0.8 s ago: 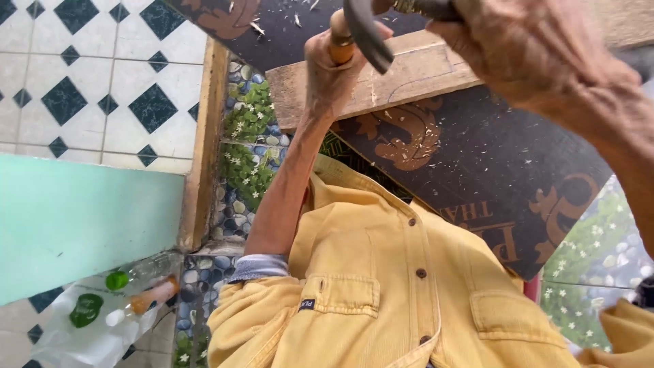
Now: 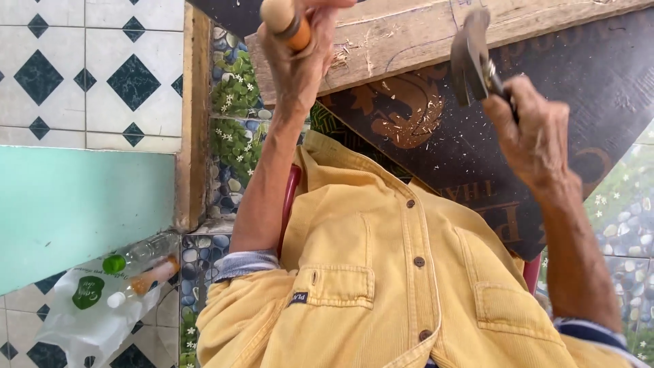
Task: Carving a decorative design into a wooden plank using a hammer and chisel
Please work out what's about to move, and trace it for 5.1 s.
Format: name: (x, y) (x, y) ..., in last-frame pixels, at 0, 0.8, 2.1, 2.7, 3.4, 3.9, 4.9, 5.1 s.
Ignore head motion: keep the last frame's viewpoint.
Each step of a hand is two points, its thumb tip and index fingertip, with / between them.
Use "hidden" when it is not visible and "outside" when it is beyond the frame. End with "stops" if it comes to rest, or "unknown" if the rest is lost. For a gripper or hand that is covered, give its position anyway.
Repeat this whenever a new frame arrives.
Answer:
claw hammer with black grip: (494, 87) (493, 136) outside outside (568, 54) (497, 116) (505, 145) (505, 145)
chisel with orange wooden handle: (294, 36) (246, 40) outside outside (326, 5) (287, 5) (410, 130) (414, 120)
left hand: (328, 18)/(322, 0) (269, 17)/(272, 49) outside outside outside outside (449, 132)/(444, 136) (433, 131)/(437, 118)
right hand: (494, 102)/(506, 111) (485, 139)/(501, 142) outside outside outside (482, 122)/(501, 113) (449, 172)/(466, 117) (423, 157)/(447, 106)

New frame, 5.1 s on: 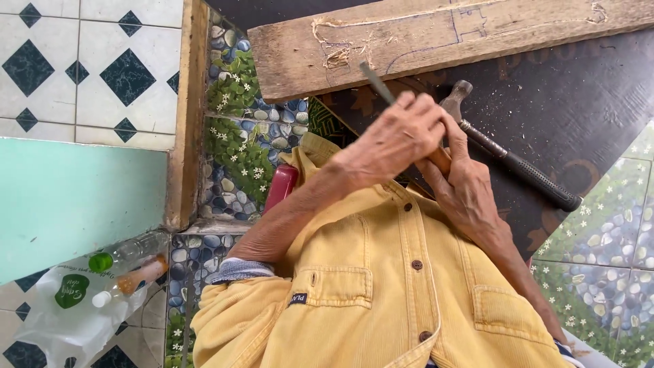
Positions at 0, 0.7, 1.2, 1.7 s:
chisel with orange wooden handle: (412, 125) (394, 116) (395, 98) (382, 96)
left hand: (430, 136)/(434, 124) (297, 37)/(299, 18) (297, 32)/(292, 32) unknown
right hand: (421, 162)/(445, 113) (412, 141)/(405, 109) (410, 108)/(409, 90) (396, 104)/(389, 94)

